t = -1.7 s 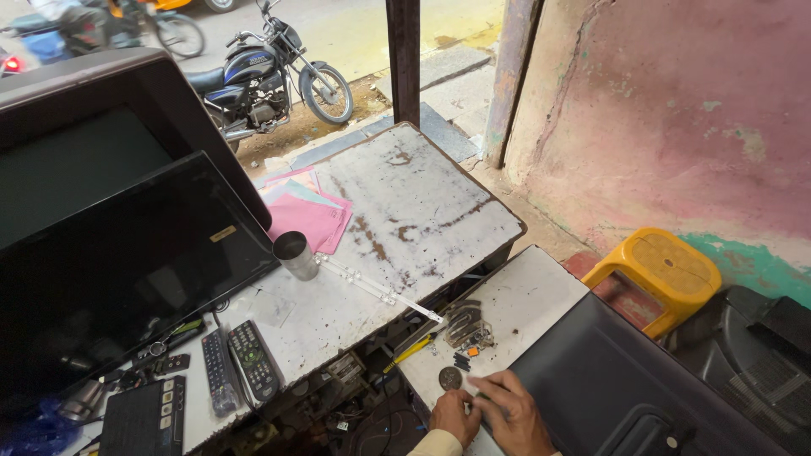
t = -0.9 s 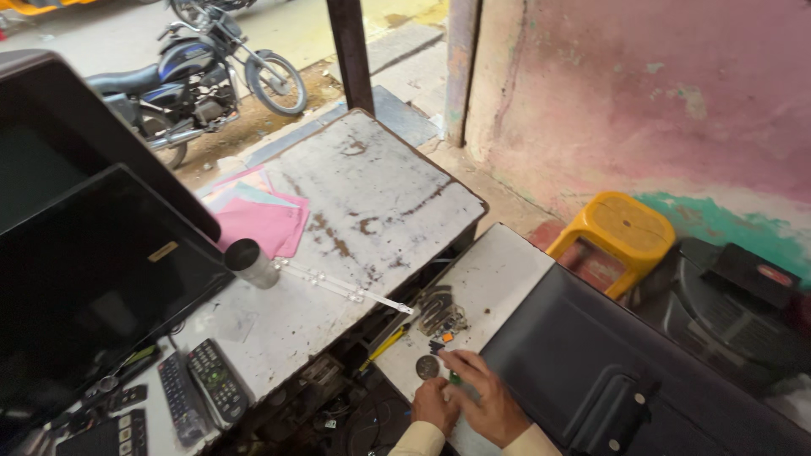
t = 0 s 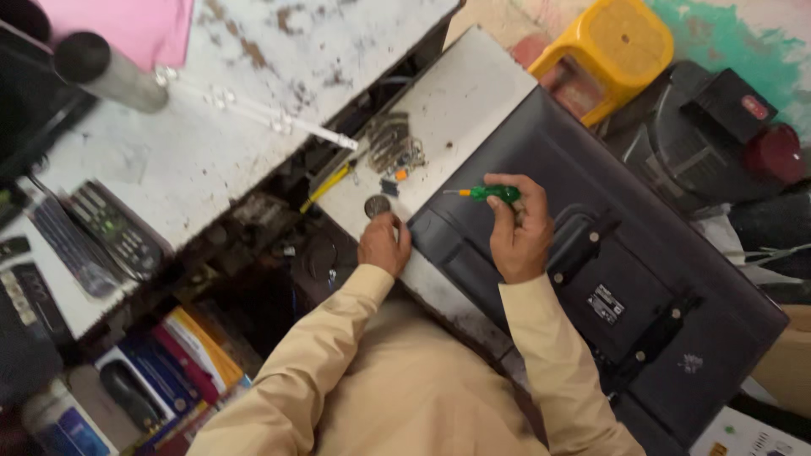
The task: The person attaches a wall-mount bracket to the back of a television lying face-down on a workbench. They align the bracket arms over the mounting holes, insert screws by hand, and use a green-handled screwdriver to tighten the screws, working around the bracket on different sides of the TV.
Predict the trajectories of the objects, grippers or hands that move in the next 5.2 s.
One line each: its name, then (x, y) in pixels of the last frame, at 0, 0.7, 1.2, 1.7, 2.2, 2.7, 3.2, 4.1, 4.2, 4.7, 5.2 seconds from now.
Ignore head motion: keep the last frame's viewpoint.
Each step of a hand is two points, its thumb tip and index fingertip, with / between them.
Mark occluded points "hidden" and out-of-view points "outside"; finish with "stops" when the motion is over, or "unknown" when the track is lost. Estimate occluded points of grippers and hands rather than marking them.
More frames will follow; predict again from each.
green-handled screwdriver: (484, 193) (452, 200) (452, 200) (435, 207) hidden hidden hidden (424, 209) hidden hidden hidden
left hand: (405, 219)/(398, 219) (407, 218)/(412, 207) (417, 234)/(430, 204) (428, 217)/(428, 202) (424, 216)/(416, 216) (426, 212)/(416, 208) (428, 217)/(416, 212) (429, 216)/(418, 209) (429, 214)/(420, 204) stops
right hand: (493, 198)/(502, 179) (462, 200)/(464, 185) (459, 201)/(464, 186) (449, 210)/(438, 194) (427, 215)/(419, 189) (425, 219)/(423, 183) (425, 214)/(422, 181) (412, 213)/(410, 180) (416, 210)/(411, 178) stops

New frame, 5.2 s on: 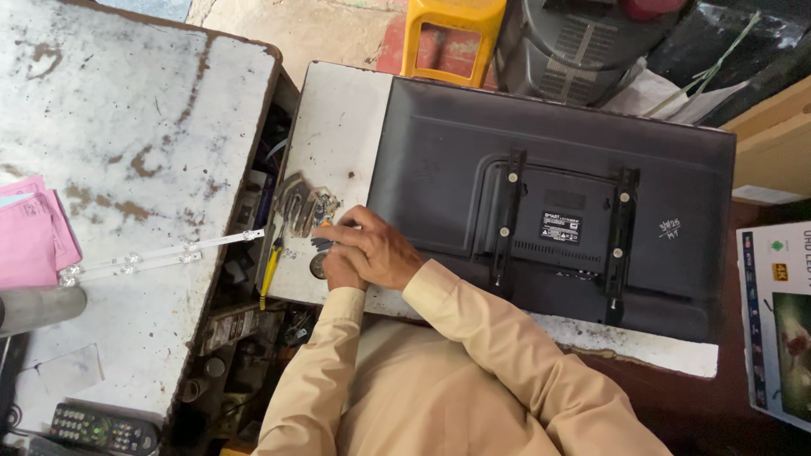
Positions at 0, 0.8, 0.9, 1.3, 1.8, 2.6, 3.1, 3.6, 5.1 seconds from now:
green-handled screwdriver: hidden (330, 327) (350, 331) hidden hidden (304, 387) (332, 359) (359, 332) (707, 305)
left hand: (374, 242)/(362, 232) (360, 238)/(354, 243) (357, 238)/(351, 243) (346, 255)/(348, 278) (329, 300)/(334, 296) (154, 325)/(156, 319) (131, 349)/(119, 336) (332, 297)/(333, 287) (550, 334)/(534, 341)
right hand: (343, 250)/(316, 225) (346, 345)/(308, 328) (352, 347)/(316, 326) (342, 362)/(313, 333) (334, 371)/(300, 353) (312, 392)/(278, 378) (309, 379)/(274, 360) (371, 342)/(350, 313) (717, 309)/(740, 295)

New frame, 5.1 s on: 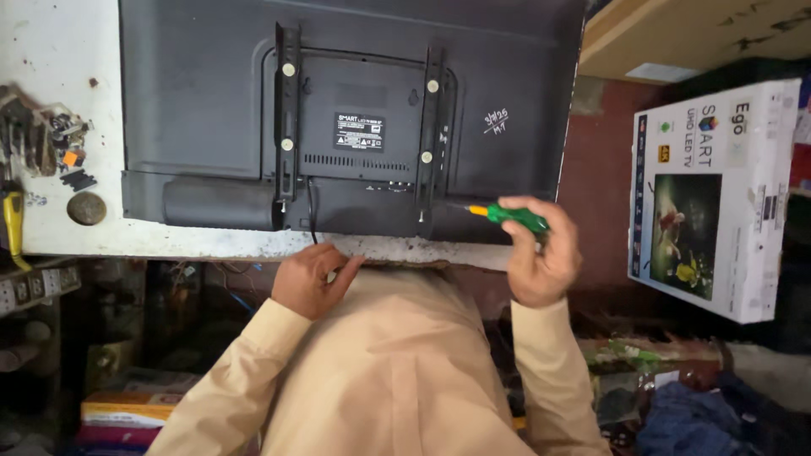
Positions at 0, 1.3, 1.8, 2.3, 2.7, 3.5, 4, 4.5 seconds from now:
green-handled screwdriver: (502, 214) (463, 192) (459, 192) (466, 192) (456, 188) (465, 188) stops
left hand: (358, 261)/(341, 271) (351, 261)/(332, 269) (352, 257)/(337, 262) (380, 246)/(383, 232) (442, 210)/(457, 170) (400, 177)/(414, 171) (390, 203)/(398, 197) (385, 213)/(392, 207)
right hand: (514, 217)/(533, 199) (470, 194)/(476, 177) (474, 193)/(473, 177) (479, 191)/(494, 167) (466, 189)/(483, 155) (471, 200)/(482, 163) (480, 201)/(492, 162) (474, 198)/(484, 163)

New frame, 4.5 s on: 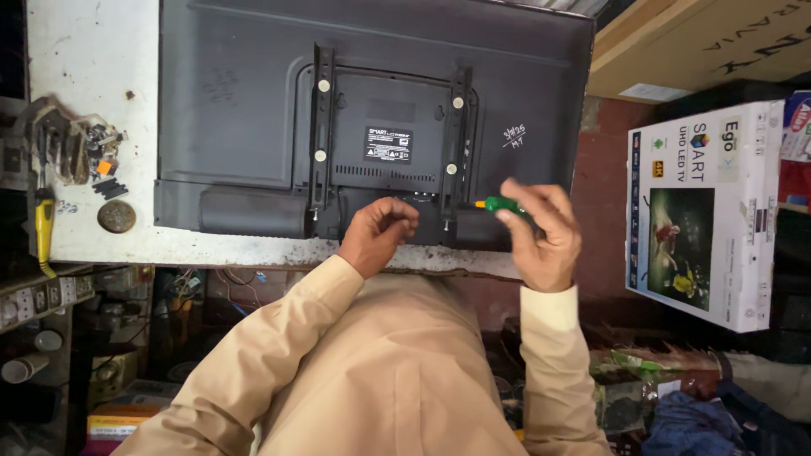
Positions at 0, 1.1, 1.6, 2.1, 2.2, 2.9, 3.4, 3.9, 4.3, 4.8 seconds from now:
green-handled screwdriver: (497, 204) (513, 206) (510, 246) (524, 208) (531, 201) (632, 237) (631, 235) (626, 233) (624, 234) (617, 226)
left hand: (405, 225)/(412, 219) (420, 225)/(427, 216) (449, 250)/(452, 246) (381, 267)/(393, 258) (375, 267)/(389, 258) (384, 271)/(402, 263) (391, 277)/(414, 265) (394, 281)/(414, 272) (420, 279)/(434, 275) (553, 238)/(560, 226)
right hand: (500, 210)/(512, 178) (532, 213)/(542, 179) (538, 254)/(559, 226) (550, 219)/(578, 206) (554, 213)/(582, 199) (648, 245)/(675, 237) (646, 242)/(666, 234) (643, 237)/(663, 231) (626, 234)/(652, 235) (617, 231)/(648, 213)

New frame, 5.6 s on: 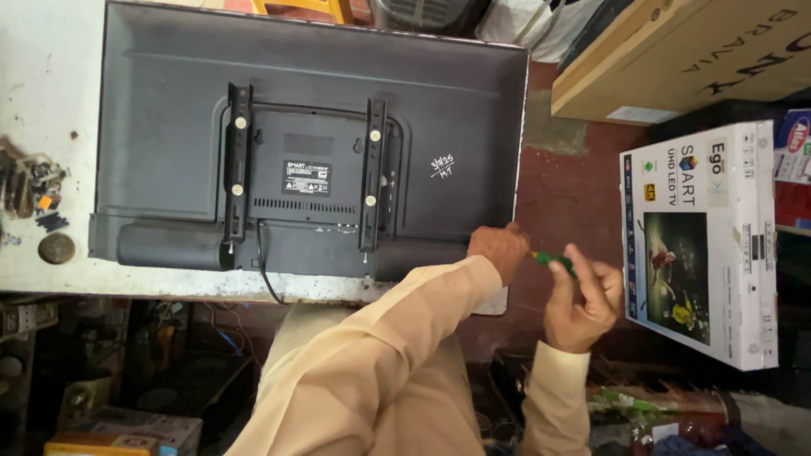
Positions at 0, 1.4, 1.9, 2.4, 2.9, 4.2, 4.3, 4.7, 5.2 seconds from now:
green-handled screwdriver: (546, 258) (548, 254) (543, 253) (544, 251) (622, 308) (557, 308) (557, 307) (559, 308) (548, 305)
left hand: (511, 255)/(516, 247) (514, 247)/(515, 244) (514, 246)/(515, 243) (514, 249)/(517, 243) (513, 236)/(511, 231) (498, 287)/(504, 284) (498, 288)/(502, 286) (506, 284)/(507, 286) (509, 282)/(512, 283)
right hand: (555, 262)/(577, 243) (558, 262)/(572, 234) (539, 260)/(560, 232) (540, 261)/(567, 232) (637, 320)/(674, 318) (568, 311)/(596, 313) (572, 310)/(600, 314) (568, 308)/(596, 313) (555, 307)/(576, 309)

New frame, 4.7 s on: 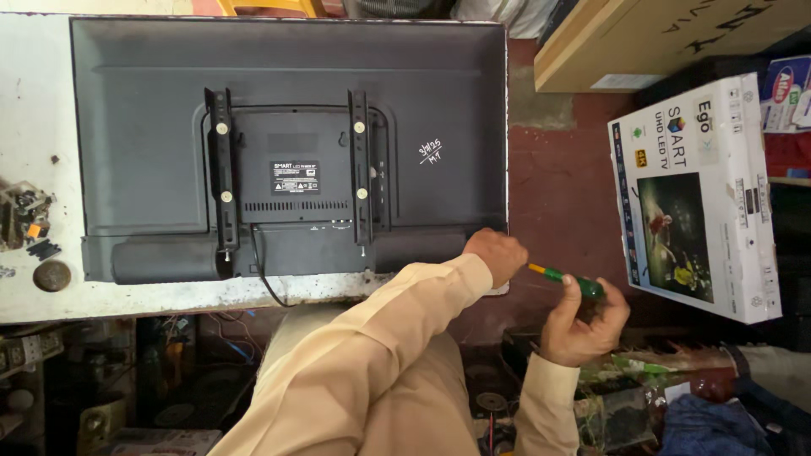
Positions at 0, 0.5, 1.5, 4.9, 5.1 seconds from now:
green-handled screwdriver: (563, 279) (552, 277) (543, 275) (533, 243) (544, 256)
left hand: (507, 262)/(508, 264) (511, 260)/(513, 260) (512, 260)/(511, 260) (521, 264)/(533, 254) (513, 252)/(514, 249)
right hand: (571, 278)/(600, 280) (558, 278)/(580, 277) (542, 275)/(560, 264) (535, 233)/(547, 213) (548, 257)/(556, 234)

